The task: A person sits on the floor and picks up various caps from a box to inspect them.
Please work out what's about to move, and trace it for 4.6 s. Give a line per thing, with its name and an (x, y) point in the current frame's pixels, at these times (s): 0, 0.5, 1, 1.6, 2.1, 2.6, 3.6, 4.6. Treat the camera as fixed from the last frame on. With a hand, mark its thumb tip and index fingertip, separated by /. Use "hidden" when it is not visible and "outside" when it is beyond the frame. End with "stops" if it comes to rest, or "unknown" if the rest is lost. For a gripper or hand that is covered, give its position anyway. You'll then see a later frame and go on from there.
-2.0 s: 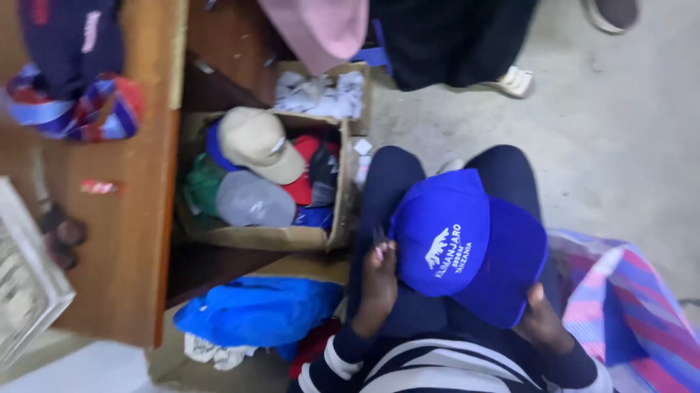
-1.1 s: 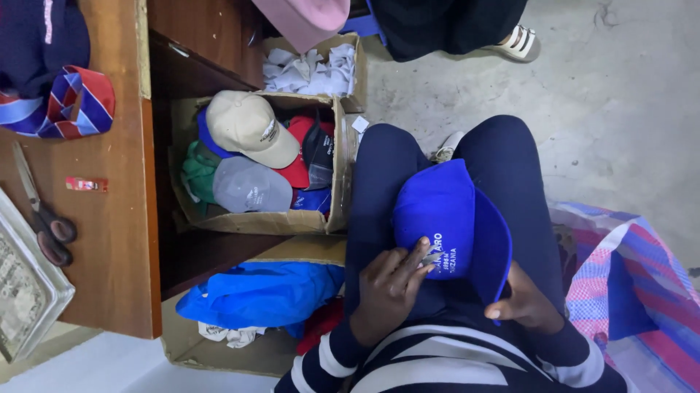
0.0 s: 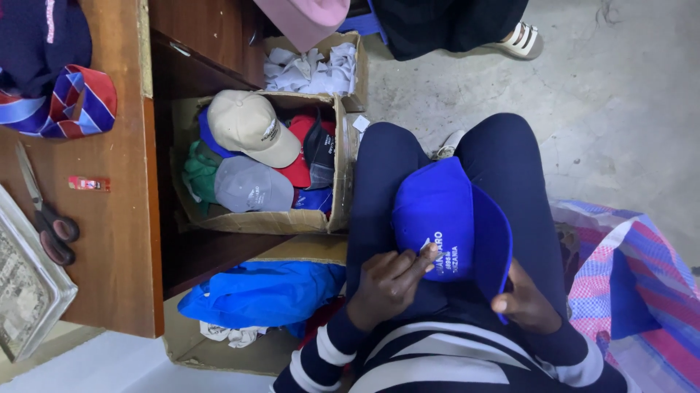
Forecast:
left hand: (430, 261)/(436, 246) (425, 260)/(427, 241) (421, 264)/(421, 238) (427, 273)/(430, 246) stops
right hand: (493, 303)/(479, 236) (489, 327)/(473, 244) (501, 327)/(476, 255) (508, 315)/(485, 238) (502, 316)/(481, 237) (494, 315)/(469, 239) (493, 318)/(465, 238) (503, 292)/(473, 225)

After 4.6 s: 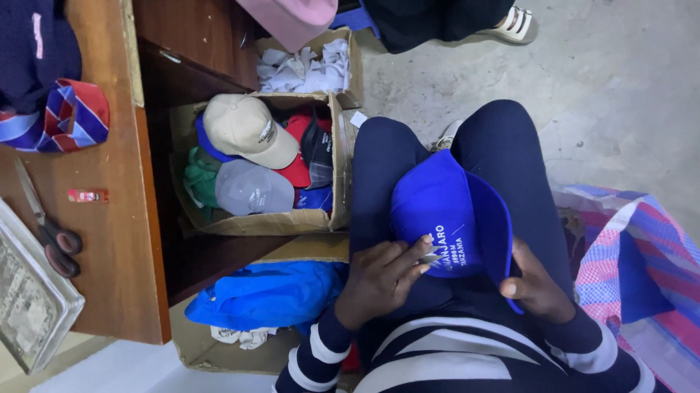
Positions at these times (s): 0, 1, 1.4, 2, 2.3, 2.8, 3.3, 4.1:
right hand: (502, 284)/(471, 217) (492, 295)/(477, 224) (498, 300)/(470, 228) (496, 257)/(477, 217) (497, 256)/(482, 215) (490, 260)/(475, 218) (491, 257)/(472, 216) (494, 269)/(475, 216)

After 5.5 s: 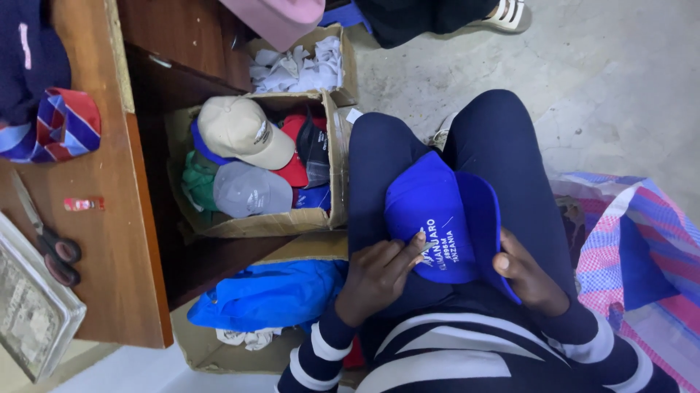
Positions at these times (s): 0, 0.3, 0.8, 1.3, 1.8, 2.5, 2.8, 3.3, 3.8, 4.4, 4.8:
left hand: (418, 258)/(423, 241) (428, 264)/(430, 241) stops
right hand: (491, 254)/(469, 208) (489, 256)/(469, 210) (495, 262)/(456, 217) (489, 261)/(455, 216) (490, 264)/(455, 215) (484, 263)/(467, 216) (487, 261)/(469, 216) (479, 263)/(459, 213) (482, 258)/(465, 214) (481, 264)/(463, 215) (476, 265)/(462, 214)

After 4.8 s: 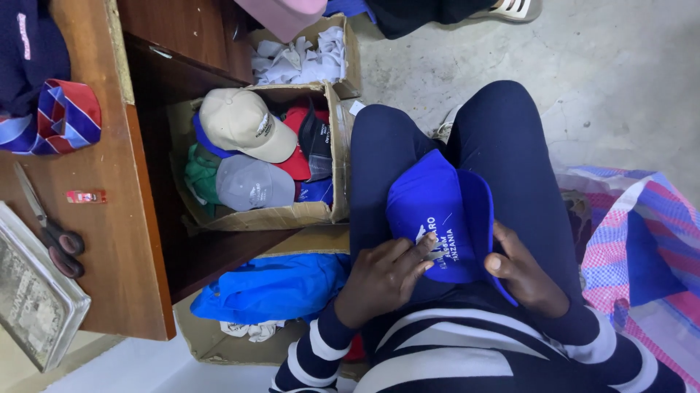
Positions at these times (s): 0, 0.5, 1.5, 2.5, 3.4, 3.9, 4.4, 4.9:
right hand: (477, 259)/(464, 207) (487, 256)/(470, 210) (484, 251)/(467, 209) (497, 248)/(455, 219) (491, 233)/(447, 217) (487, 244)/(450, 220) (501, 255)/(450, 229) (497, 268)/(455, 230)

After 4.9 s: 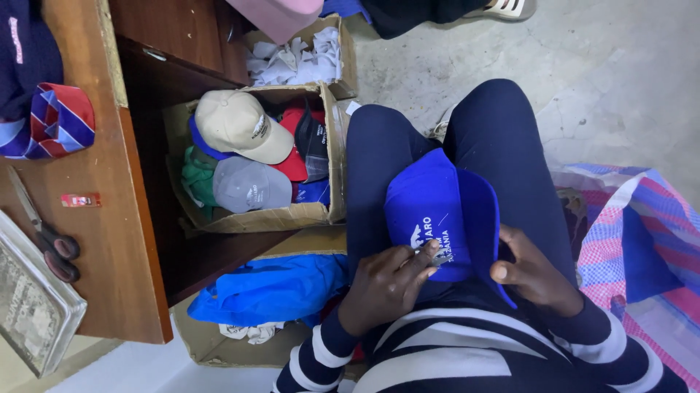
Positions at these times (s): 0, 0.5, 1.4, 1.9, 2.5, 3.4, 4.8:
right hand: (491, 267)/(451, 229) (479, 282)/(441, 238) (494, 282)/(451, 237) (500, 278)/(452, 232) (498, 275)/(453, 230) (492, 277)/(459, 241) (513, 214)/(458, 200)

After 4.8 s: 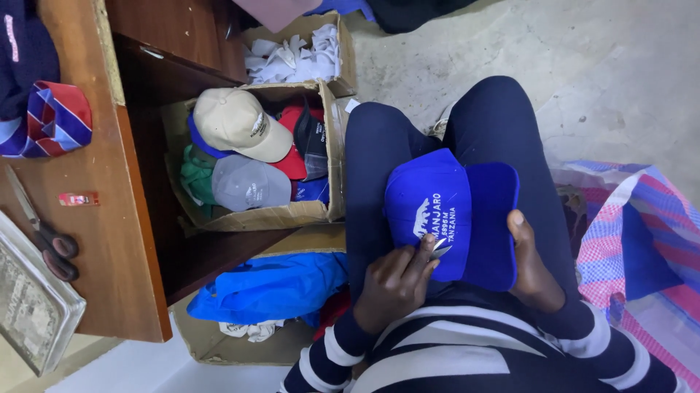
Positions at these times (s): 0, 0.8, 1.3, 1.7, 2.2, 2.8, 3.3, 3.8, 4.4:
left hand: (434, 261)/(430, 237) (432, 259)/(426, 238) (431, 255)/(430, 237) (431, 256)/(434, 238) (435, 268)/(435, 247) (439, 269)/(439, 248) stops
right hand: (511, 213)/(456, 199) (504, 220)/(455, 205) (507, 221)/(458, 202) (502, 218)/(458, 204) (506, 216)/(458, 205) (501, 214)/(451, 210) (497, 212)/(448, 212) (493, 232)/(450, 211) (496, 224)/(450, 223)

